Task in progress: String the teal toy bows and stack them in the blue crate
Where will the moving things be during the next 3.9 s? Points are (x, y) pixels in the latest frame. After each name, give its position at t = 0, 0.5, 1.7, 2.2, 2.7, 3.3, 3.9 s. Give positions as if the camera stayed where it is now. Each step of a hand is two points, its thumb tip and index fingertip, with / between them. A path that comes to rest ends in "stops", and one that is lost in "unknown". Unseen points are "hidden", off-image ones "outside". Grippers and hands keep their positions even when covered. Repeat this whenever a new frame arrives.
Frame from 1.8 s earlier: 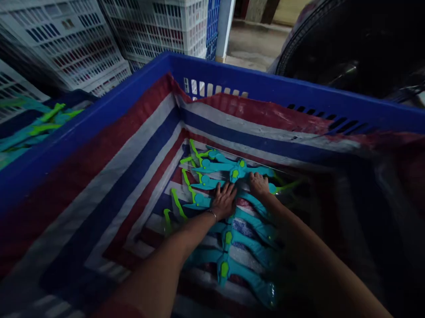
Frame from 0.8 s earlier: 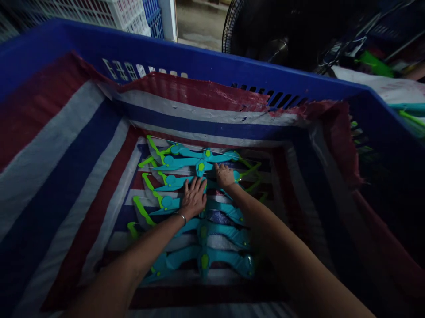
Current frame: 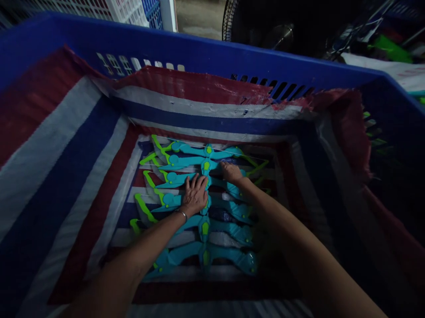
teal and green toy bow: (205, 228) (205, 228) (205, 228) (205, 229) (205, 235) (209, 239) (209, 239)
right hand: (224, 172)/(220, 164) (223, 171)/(219, 161) (220, 254)/(215, 248) (216, 229)/(212, 225) (217, 226)/(213, 225) (223, 190)/(219, 180) (220, 172)/(217, 160)

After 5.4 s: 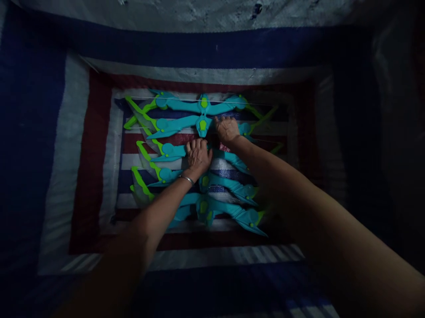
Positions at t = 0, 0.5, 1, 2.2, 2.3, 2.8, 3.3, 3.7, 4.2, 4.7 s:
teal and green toy bow: (205, 181) (205, 181) (205, 181) (203, 179) (204, 173) stops
left hand: (210, 149)/(208, 144) (205, 143)/(201, 138) (208, 144)/(200, 125) (203, 137)/(200, 122) (203, 137)/(200, 122) (207, 165)/(205, 137) (207, 169)/(206, 137) (208, 167)/(207, 140) (189, 221)/(199, 209) (186, 217)/(199, 206)
right hand: (219, 124)/(216, 118) (217, 126)/(213, 121) (217, 127)/(213, 121) (218, 178)/(209, 169) (217, 172)/(210, 164) (217, 169)/(209, 161) (223, 198)/(211, 188) (222, 196)/(211, 184) stops

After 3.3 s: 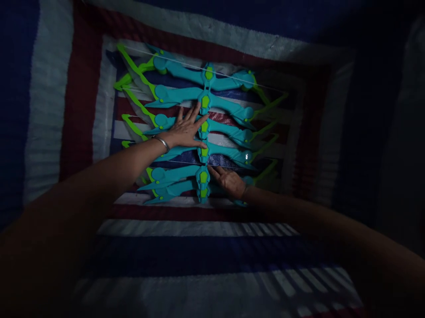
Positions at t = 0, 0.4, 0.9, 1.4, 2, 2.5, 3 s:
left hand: (206, 147)/(210, 113) (208, 145)/(210, 116) (184, 196)/(195, 186) (181, 192)/(195, 184) (184, 194)/(195, 184) (190, 188)/(194, 183) (181, 191)/(192, 183)
right hand: (219, 178)/(208, 168) (219, 176)/(208, 164) (217, 177)/(208, 163) (217, 177)/(209, 164) (215, 172)/(209, 161) stops

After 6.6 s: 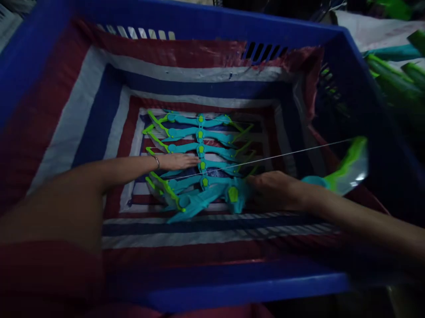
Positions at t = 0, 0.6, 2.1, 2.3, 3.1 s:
teal and green toy bow: (232, 193) (203, 199) hidden hidden (206, 199)
left hand: (186, 165)/(196, 166) (192, 202)/(200, 188) unknown
right hand: (254, 196)/(251, 187) (217, 200)/(213, 193) unknown

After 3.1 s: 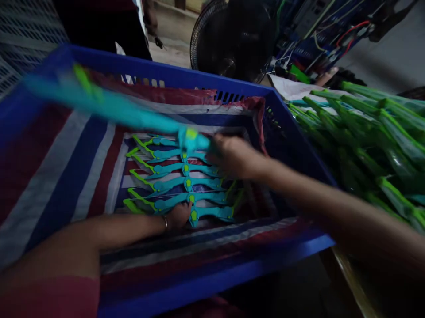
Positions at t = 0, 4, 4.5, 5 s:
teal and green toy bow: hidden hidden (176, 136) (192, 176)

